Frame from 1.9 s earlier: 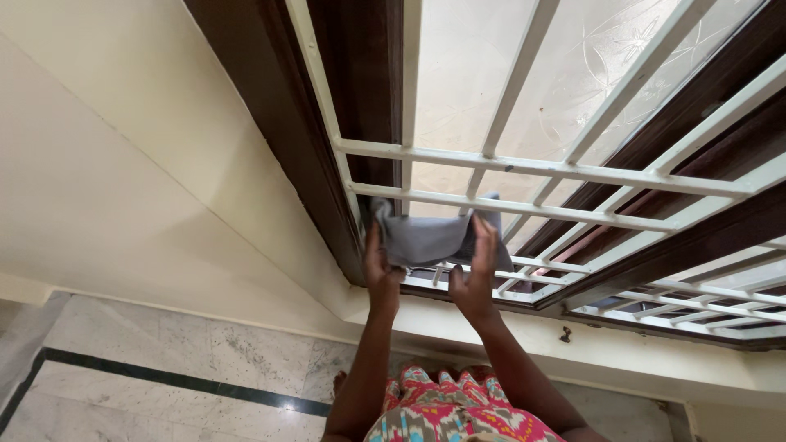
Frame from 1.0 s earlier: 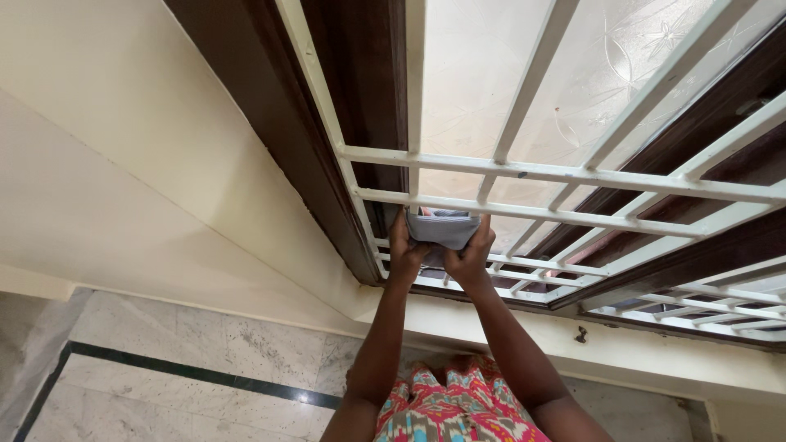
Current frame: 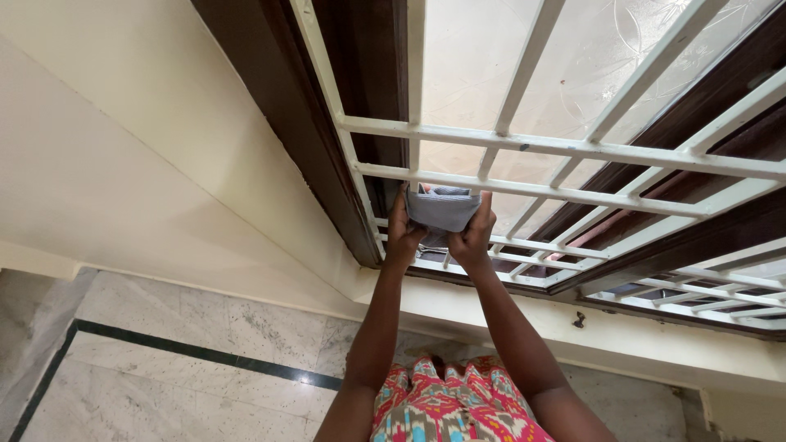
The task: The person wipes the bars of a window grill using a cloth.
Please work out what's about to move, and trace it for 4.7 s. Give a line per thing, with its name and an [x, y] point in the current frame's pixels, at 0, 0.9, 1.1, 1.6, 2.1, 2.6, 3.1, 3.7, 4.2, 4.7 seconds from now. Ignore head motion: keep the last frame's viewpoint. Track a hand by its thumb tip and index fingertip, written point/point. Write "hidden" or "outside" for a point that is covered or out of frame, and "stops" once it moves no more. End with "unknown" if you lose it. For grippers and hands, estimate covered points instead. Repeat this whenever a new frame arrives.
grey cloth: [442, 211] [442, 211] [441, 211] [442, 212] [443, 211] [443, 211] [443, 213] [449, 233] [496, 262] [487, 225]
left hand: [425, 235]/[411, 181] [423, 236]/[411, 184] [423, 237]/[409, 184] [427, 234]/[412, 184] [425, 236]/[413, 182] [424, 235]/[412, 182] [425, 239]/[411, 184] [413, 258]/[397, 206] [439, 279]/[414, 215] [481, 247]/[475, 185]
right hand: [452, 211]/[463, 196] [452, 212]/[466, 199] [453, 212]/[466, 200] [454, 213]/[466, 199] [454, 213]/[467, 199] [455, 214]/[468, 198] [460, 220]/[472, 196] [474, 268]/[493, 223] [514, 296]/[562, 254] [500, 234]/[524, 200]

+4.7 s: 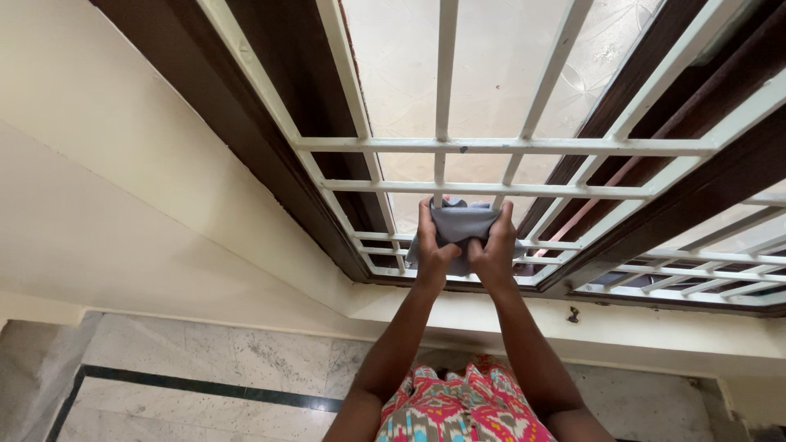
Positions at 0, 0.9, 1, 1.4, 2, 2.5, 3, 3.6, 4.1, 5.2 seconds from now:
grey cloth: [463, 228] [464, 227] [464, 226] [467, 247] [516, 243] [526, 215] [521, 229] [504, 261] [461, 244] [467, 223]
left hand: [457, 250]/[445, 193] [442, 243]/[448, 214] [443, 241]/[450, 211] [444, 274]/[427, 214] [497, 261]/[494, 209] [514, 233]/[516, 187] [497, 247]/[508, 218] [455, 303]/[453, 277] [438, 270]/[432, 210] [448, 240]/[452, 204]
right hand: [477, 236]/[495, 201] [479, 230]/[487, 210] [481, 233]/[489, 207] [491, 268]/[506, 229] [531, 249]/[552, 222] [542, 214]/[555, 192] [535, 231]/[553, 206] [534, 289]/[553, 245] [481, 257]/[498, 217] [481, 230]/[503, 200]

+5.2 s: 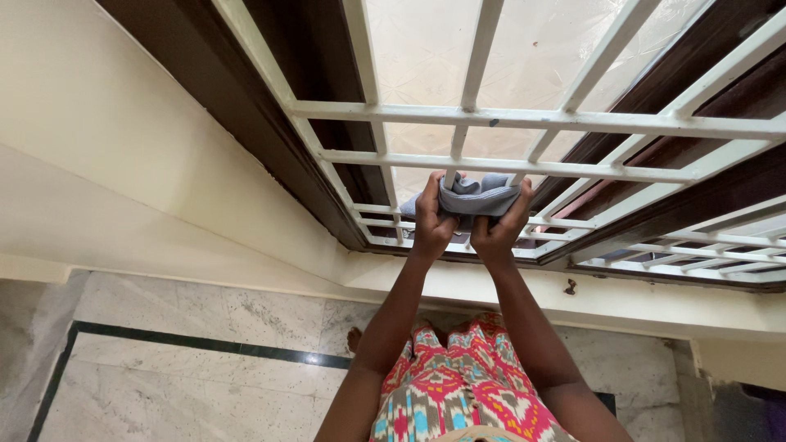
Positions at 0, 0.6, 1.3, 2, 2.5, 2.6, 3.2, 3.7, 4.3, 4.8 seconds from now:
grey cloth: [473, 199] [451, 237] [417, 214] [423, 201] [420, 202] [420, 202] [445, 247] [447, 250] [470, 263] [459, 246]
left hand: [451, 216]/[458, 177] [415, 275]/[401, 229] [399, 228]/[387, 172] [413, 214]/[401, 173] [407, 220]/[396, 171] [404, 221]/[389, 171] [401, 296]/[363, 232] [392, 299]/[358, 236] [407, 321]/[389, 247] [397, 312]/[379, 235]
right hand: [487, 207]/[514, 176] [483, 269]/[508, 219] [445, 221]/[439, 191] [440, 204]/[444, 177] [438, 206]/[443, 183] [437, 208]/[442, 181] [508, 281]/[522, 249] [525, 294]/[531, 247] [523, 298]/[542, 248] [521, 272]/[542, 221]

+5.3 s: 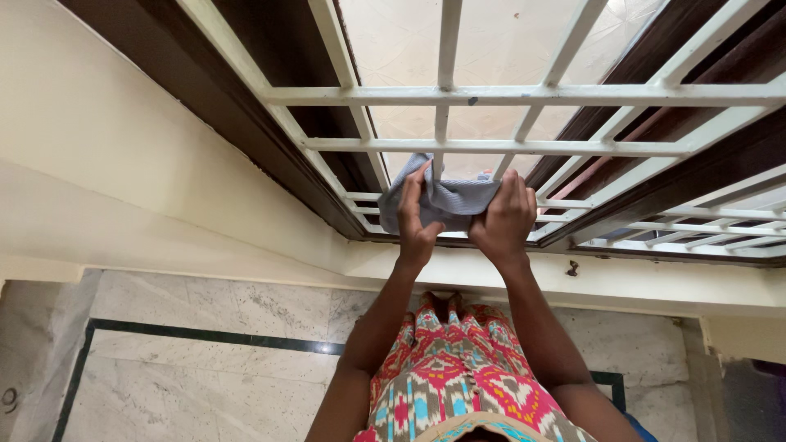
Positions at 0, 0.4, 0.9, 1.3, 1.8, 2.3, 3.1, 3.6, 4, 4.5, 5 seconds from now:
grey cloth: [452, 199] [459, 189] [459, 195] [461, 200] [517, 217] [519, 199] [531, 192] [534, 189] [534, 191] [473, 213] [459, 194]
left hand: [440, 226]/[430, 161] [457, 191]/[443, 136] [442, 200]/[451, 167] [430, 220]/[430, 168] [442, 264]/[439, 201] [497, 220]/[509, 158] [501, 210]/[518, 169] [498, 213]/[518, 164] [495, 212]/[510, 161] [410, 267]/[387, 216] [437, 219]/[436, 161]
right hand: [486, 210]/[505, 172] [483, 175]/[496, 143] [484, 188]/[497, 161] [489, 208]/[502, 165] [573, 253]/[616, 205] [528, 206]/[551, 164] [534, 197]/[577, 170] [540, 201]/[599, 175] [550, 208]/[570, 176] [526, 248]/[559, 206] [484, 208]/[485, 182]

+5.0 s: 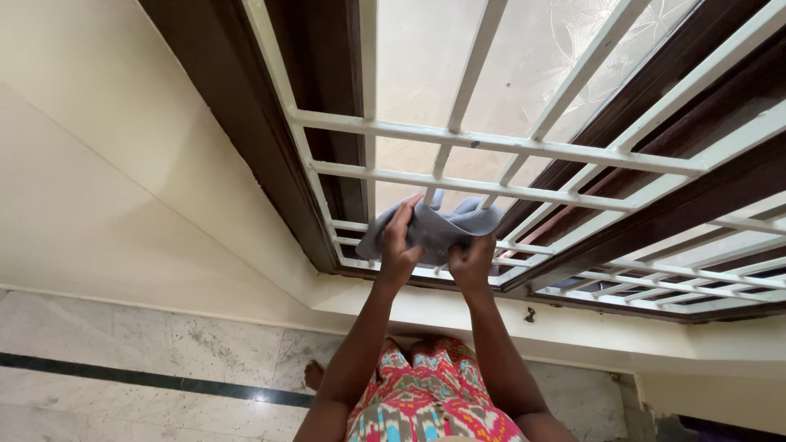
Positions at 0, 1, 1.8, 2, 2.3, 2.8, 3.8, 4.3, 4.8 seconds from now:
grey cloth: [440, 227] [445, 223] [406, 233] [387, 235] [396, 224] [401, 209] [463, 240] [435, 219] [446, 215]
left hand: [420, 247]/[424, 193] [426, 246]/[428, 194] [362, 273]/[342, 212] [363, 264]/[343, 201] [382, 244]/[372, 190] [399, 221]/[379, 182] [401, 269]/[395, 218] [427, 244]/[420, 181] [422, 232]/[424, 188]
right hand: [459, 244]/[462, 220] [452, 247]/[493, 211] [451, 269]/[470, 226] [428, 261]/[437, 213] [417, 233]/[427, 203] [410, 211]/[434, 184] [505, 258]/[542, 228] [458, 225]/[474, 191] [465, 215]/[486, 198]

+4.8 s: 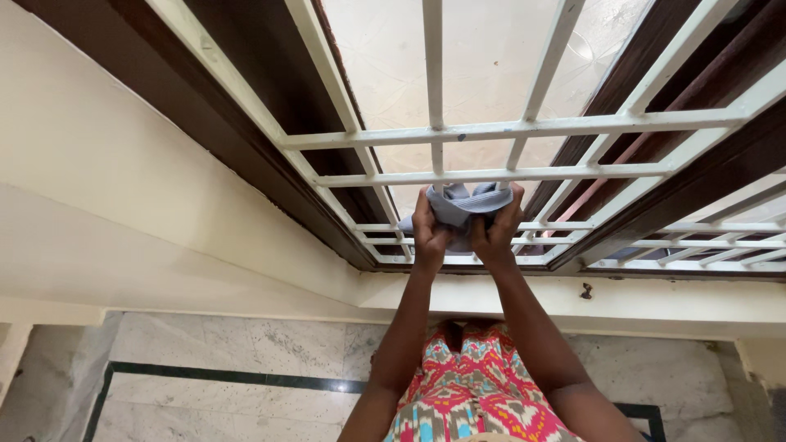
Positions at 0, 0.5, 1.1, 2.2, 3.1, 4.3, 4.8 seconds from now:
grey cloth: [464, 207] [466, 226] [503, 226] [510, 221] [512, 215] [486, 241] [455, 220]
left hand: [445, 227]/[439, 183] [441, 253]/[430, 201] [484, 256]/[481, 186] [491, 244]/[503, 192] [488, 240]/[495, 187] [452, 295]/[431, 238] [440, 266]/[420, 192]
right hand: [484, 205]/[502, 184] [496, 244]/[509, 188] [531, 232]/[555, 188] [533, 223]/[547, 201] [532, 223]/[549, 186] [525, 272]/[558, 221] [490, 243]/[508, 192]

